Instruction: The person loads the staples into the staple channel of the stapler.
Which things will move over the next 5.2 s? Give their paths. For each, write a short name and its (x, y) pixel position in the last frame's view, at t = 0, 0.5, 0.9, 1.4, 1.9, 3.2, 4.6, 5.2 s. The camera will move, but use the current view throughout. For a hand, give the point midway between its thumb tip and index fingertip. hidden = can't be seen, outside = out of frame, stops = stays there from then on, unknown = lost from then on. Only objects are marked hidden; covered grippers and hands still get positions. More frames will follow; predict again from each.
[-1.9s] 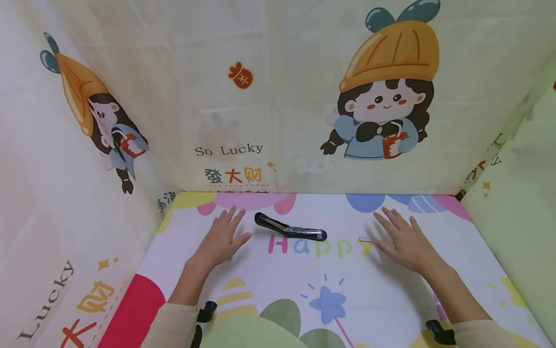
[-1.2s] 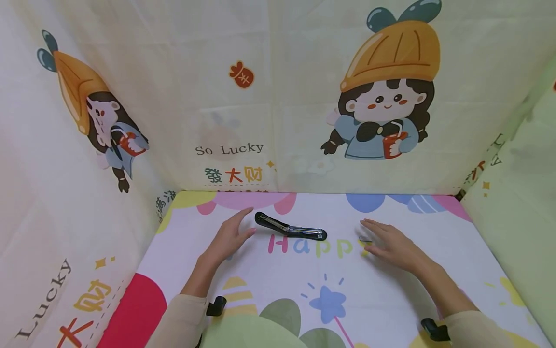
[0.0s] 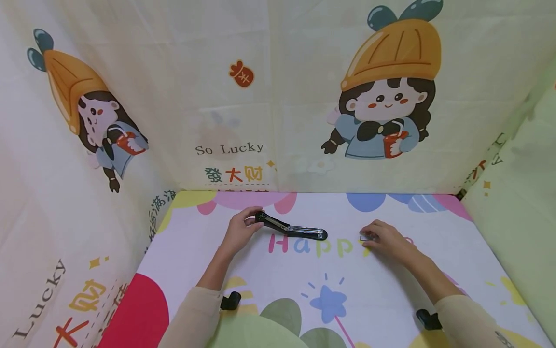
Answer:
silver strip of staples: (365, 238) (365, 238) (364, 239) (360, 237) (347, 230) (307, 227) (296, 228) (295, 228)
right hand: (364, 241) (365, 241) (365, 242) (362, 239) (347, 233) (306, 230) (297, 231) (297, 232)

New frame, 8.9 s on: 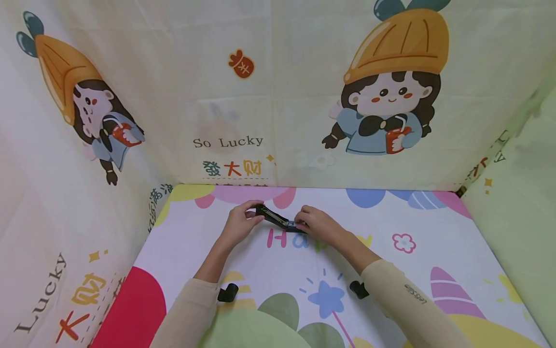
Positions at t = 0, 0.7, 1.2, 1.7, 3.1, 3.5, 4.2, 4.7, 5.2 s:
left hand: (263, 212) (263, 212) (263, 212) (263, 212) (263, 213) (263, 213) (263, 213) (268, 211) (278, 212)
right hand: (296, 228) (296, 229) (296, 229) (296, 231) (312, 232) (317, 231) (321, 232) stops

